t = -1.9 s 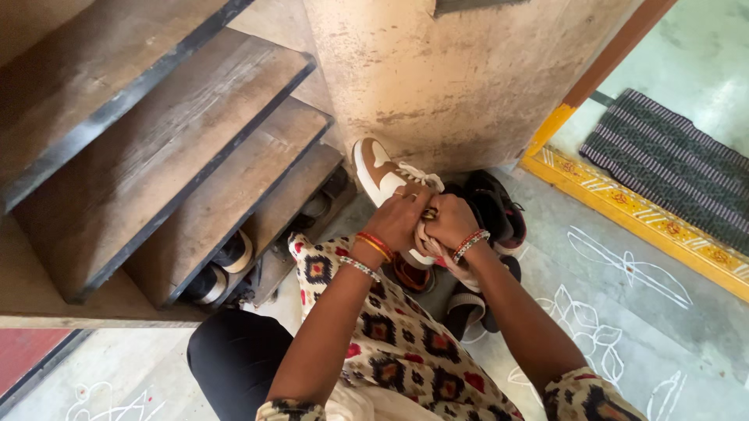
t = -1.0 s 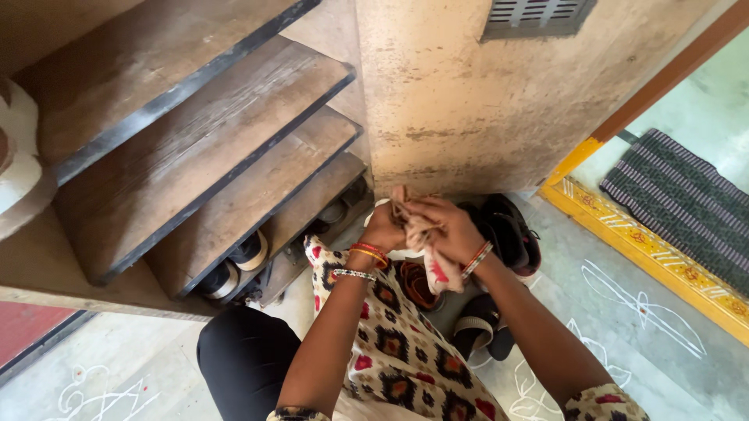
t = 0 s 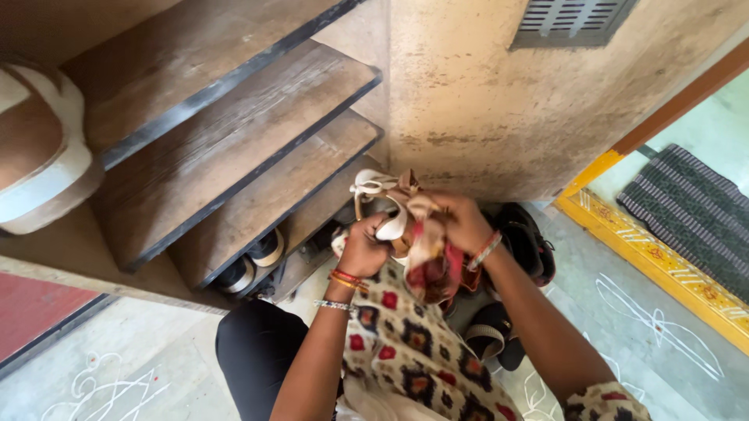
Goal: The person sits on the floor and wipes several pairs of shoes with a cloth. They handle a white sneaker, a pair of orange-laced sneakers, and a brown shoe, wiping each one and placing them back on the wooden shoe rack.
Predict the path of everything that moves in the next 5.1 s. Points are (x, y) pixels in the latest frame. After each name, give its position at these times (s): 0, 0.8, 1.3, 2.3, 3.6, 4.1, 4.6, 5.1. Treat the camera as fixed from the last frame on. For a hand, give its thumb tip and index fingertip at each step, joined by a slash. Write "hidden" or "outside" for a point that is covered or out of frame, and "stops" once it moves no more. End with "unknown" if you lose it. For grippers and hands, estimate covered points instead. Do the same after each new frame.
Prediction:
white and tan sneaker: (384, 213) (319, 231) (310, 232) (312, 232) (308, 251) (314, 251) stops
pink patterned cloth: (428, 240) (334, 302) (315, 293) (297, 291) (333, 236) (341, 225) (344, 237) (337, 249)
left hand: (394, 243)/(398, 230) (302, 276)/(300, 267) (263, 265)/(276, 283) (263, 275)/(273, 289) (262, 275)/(273, 288) (268, 276)/(282, 278) (317, 270)/(313, 270) (294, 262)/(298, 272)
right hand: (426, 220)/(412, 199) (338, 275)/(319, 263) (321, 299)/(304, 292) (321, 285)/(304, 291) (341, 225)/(327, 218) (357, 230)/(347, 215) (350, 254)/(357, 223) (342, 264)/(344, 236)

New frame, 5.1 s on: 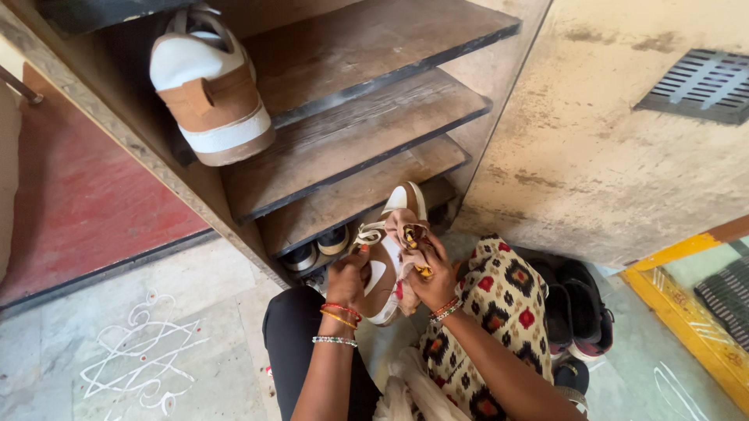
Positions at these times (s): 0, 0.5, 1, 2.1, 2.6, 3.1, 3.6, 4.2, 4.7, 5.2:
white and tan sneaker: (386, 249) (395, 227) (401, 232) (403, 231) (402, 231) (399, 232) (404, 231) (397, 234) stops
pink patterned cloth: (408, 248) (415, 250) (445, 203) (436, 239) (435, 245) (429, 248) (412, 257) (406, 257) (397, 259) (404, 254)
left hand: (365, 250)/(365, 260) (376, 253)/(371, 248) (382, 257)/(380, 247) (390, 264)/(385, 248) (389, 262)/(384, 247) (388, 262)/(382, 247) (394, 265)/(388, 257) stops
right hand: (409, 264)/(418, 238) (414, 266)/(423, 241) (452, 218)/(453, 194) (432, 257)/(443, 236) (422, 263)/(439, 240) (416, 273)/(430, 256) (405, 287)/(415, 262) (411, 276)/(416, 251) (400, 280)/(406, 255) (406, 272)/(416, 247)

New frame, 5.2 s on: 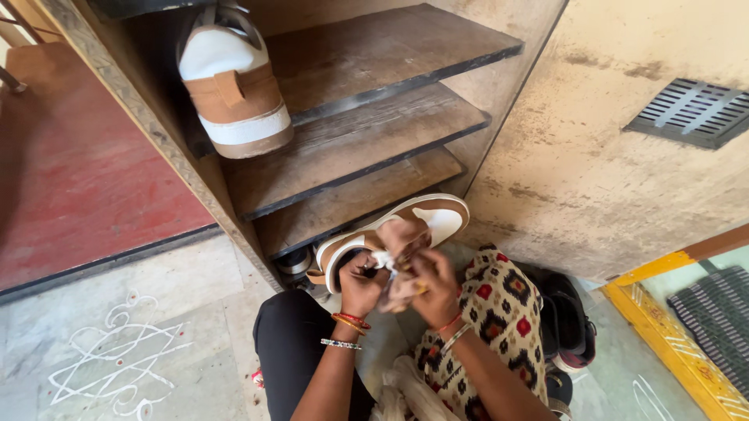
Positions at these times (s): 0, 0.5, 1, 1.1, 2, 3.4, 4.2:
white and tan sneaker: (391, 237) (370, 236) (368, 237) (364, 243) stops
pink patterned cloth: (400, 257) (437, 257) (423, 250) (437, 237) (394, 247) (413, 247) (428, 246)
left hand: (386, 268)/(386, 266) (367, 264)/(373, 255) (364, 247)/(358, 251) (363, 247)/(358, 250) (375, 257)/(369, 260) (375, 259)/(366, 267) (374, 261)/(372, 263)
right hand: (401, 275)/(412, 251) (439, 246)/(441, 226) (430, 242)/(442, 217) (439, 241)/(451, 222) (385, 275)/(396, 253) (397, 273)/(408, 254) (416, 260)/(428, 245)

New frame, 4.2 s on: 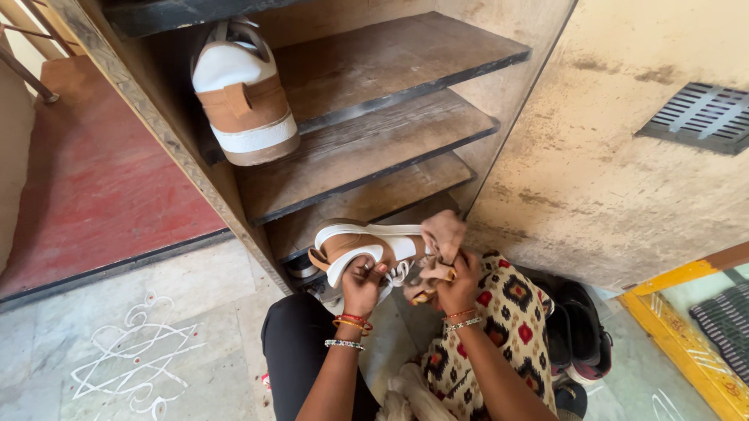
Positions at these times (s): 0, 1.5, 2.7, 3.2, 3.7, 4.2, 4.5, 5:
white and tan sneaker: (378, 249) (369, 244) (383, 243) (388, 254) stops
pink patterned cloth: (437, 251) (410, 272) (399, 267) (417, 257) (423, 252) (407, 265) (423, 254) (407, 261)
left hand: (383, 265)/(381, 268) (379, 253)/(381, 247) (365, 255)/(382, 252) (372, 259)/(388, 268) (372, 261)/(388, 269) (375, 253)/(388, 267) (372, 260)/(387, 268) (377, 253)/(393, 260)
right hand: (425, 265)/(437, 250) (405, 291)/(412, 270) (405, 286)/(403, 264) (411, 279)/(414, 255) (413, 277)/(419, 250) (412, 281)/(411, 261) (414, 277)/(420, 255) (405, 284)/(409, 262)

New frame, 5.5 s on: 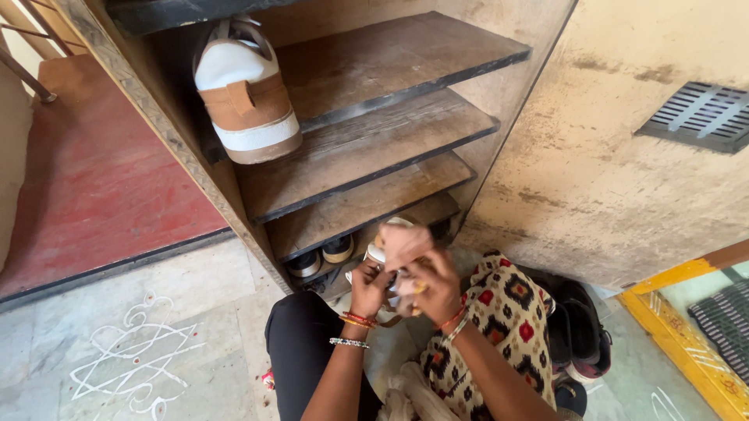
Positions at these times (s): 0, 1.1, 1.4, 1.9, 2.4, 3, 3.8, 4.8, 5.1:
white and tan sneaker: (386, 257) (387, 265) (390, 261) (389, 269) (382, 280) (391, 280) (415, 145) (301, 61) (293, 65)
white and tan sneaker: (247, 96) (247, 96) (247, 96) (247, 96) (247, 96) (247, 96) (247, 96) (214, 85) (216, 83)
pink patterned cloth: (404, 257) (403, 246) (426, 239) (422, 246) (407, 268) (445, 279) (463, 262) (345, 137) (326, 122)
left hand: (393, 268)/(397, 265) (403, 278)/(405, 276) (404, 281)/(405, 280) (407, 286)/(409, 287) (404, 284)/(409, 280) (428, 289)/(415, 267) (464, 254)/(470, 224) (272, 104)/(234, 54) (267, 110)/(239, 59)
right hand: (404, 276)/(407, 256) (409, 271)/(407, 252) (426, 258)/(423, 234) (422, 271)/(420, 248) (419, 289)/(416, 271) (447, 287)/(436, 250) (464, 249)/(484, 208) (346, 138)/(332, 80) (326, 119)/(310, 67)

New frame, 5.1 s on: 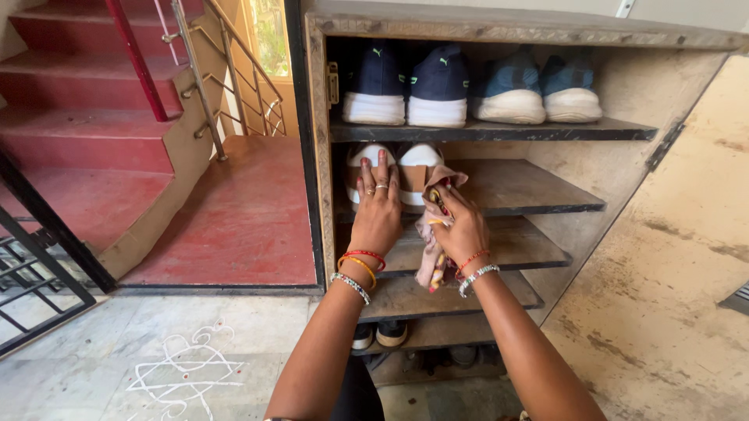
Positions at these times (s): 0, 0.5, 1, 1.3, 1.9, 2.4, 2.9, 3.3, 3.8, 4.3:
pink patterned cloth: (435, 222) (437, 225) (484, 327) outside outside outside outside outside (540, 403) (470, 350)
orange-laced grey sneaker: hidden hidden hidden outside outside outside (503, 407) outside (484, 349) (450, 347)
left hand: (394, 202)/(390, 165) (391, 209)/(393, 173) (474, 344)/(472, 294) outside/(540, 413) outside outside outside outside/(541, 417) (466, 376)/(470, 357) (425, 385)/(432, 365)
right hand: (436, 220)/(438, 182) (438, 222)/(443, 192) (490, 322)/(499, 305) outside/(561, 411) outside outside outside outside (554, 417)/(566, 380) (474, 365)/(471, 336)

